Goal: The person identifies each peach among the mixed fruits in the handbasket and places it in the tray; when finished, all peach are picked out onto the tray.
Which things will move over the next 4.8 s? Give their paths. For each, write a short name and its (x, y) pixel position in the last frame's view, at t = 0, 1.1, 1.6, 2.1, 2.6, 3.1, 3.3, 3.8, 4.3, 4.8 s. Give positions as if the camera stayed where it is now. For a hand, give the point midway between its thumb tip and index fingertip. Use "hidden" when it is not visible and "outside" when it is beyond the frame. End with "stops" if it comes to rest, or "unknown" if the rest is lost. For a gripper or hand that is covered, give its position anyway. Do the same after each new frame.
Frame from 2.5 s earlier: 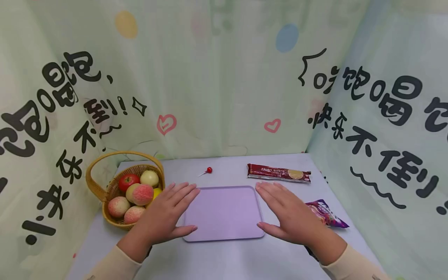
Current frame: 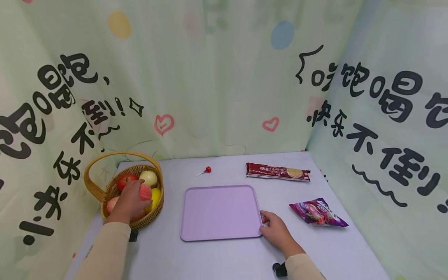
deep pink peach: (142, 192) (142, 193) (147, 191) (164, 189) (187, 190) (196, 194) (197, 195) (198, 195) (197, 196) (206, 198)
left hand: (156, 189) (153, 190) (159, 186) (176, 185) (198, 188) (207, 192) (208, 193) (209, 194) (208, 194) (202, 196)

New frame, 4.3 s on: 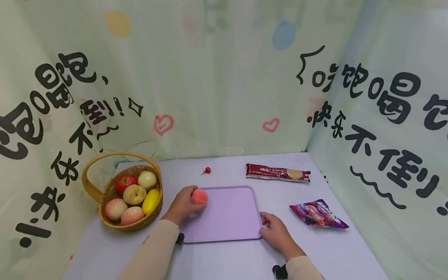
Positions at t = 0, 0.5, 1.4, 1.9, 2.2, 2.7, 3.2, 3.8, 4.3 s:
deep pink peach: (199, 198) (209, 200) stops
left hand: (208, 195) (202, 197) (178, 202) (160, 201) (153, 202) (149, 206) stops

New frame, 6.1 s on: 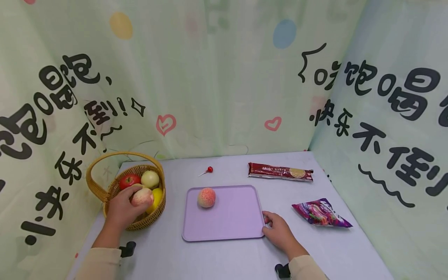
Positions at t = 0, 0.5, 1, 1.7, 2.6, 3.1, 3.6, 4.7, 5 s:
pink and cream peach: (143, 198) (160, 193) (186, 188) (211, 191) (232, 194) (236, 197) (236, 198) (240, 200) (240, 202)
left hand: (155, 193) (171, 189) (196, 185) (221, 188) (243, 193) (247, 194) (247, 195) stops

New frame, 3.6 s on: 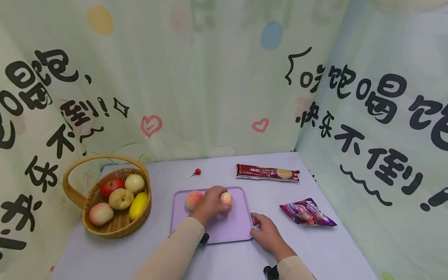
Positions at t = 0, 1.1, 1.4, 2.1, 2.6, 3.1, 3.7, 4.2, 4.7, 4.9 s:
left hand: (235, 197) (237, 198) (236, 200) (227, 198) (211, 197) (194, 191) (169, 188) (148, 184) (136, 186) (136, 187)

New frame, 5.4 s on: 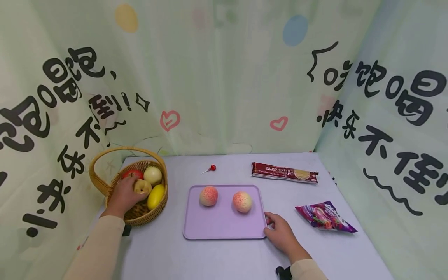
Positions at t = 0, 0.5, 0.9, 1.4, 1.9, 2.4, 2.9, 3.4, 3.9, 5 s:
round yellow-brown pear: (142, 187) (142, 188) (142, 188) (142, 188) (141, 187) (142, 185) (151, 190) (161, 194) (173, 200) (193, 223)
left hand: (151, 184) (152, 187) (153, 187) (151, 186) (149, 183) (152, 183) (160, 186) (170, 191) (183, 198) (203, 218)

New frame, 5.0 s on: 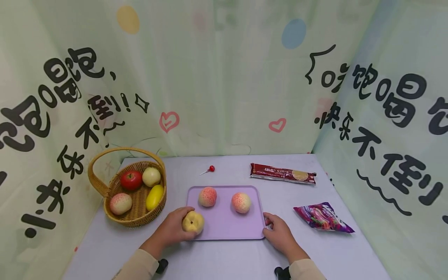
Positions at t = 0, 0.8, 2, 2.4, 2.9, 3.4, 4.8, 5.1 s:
left hand: (203, 219) (203, 218) (198, 213) (191, 202) (173, 190) (154, 185) (139, 199) (137, 199)

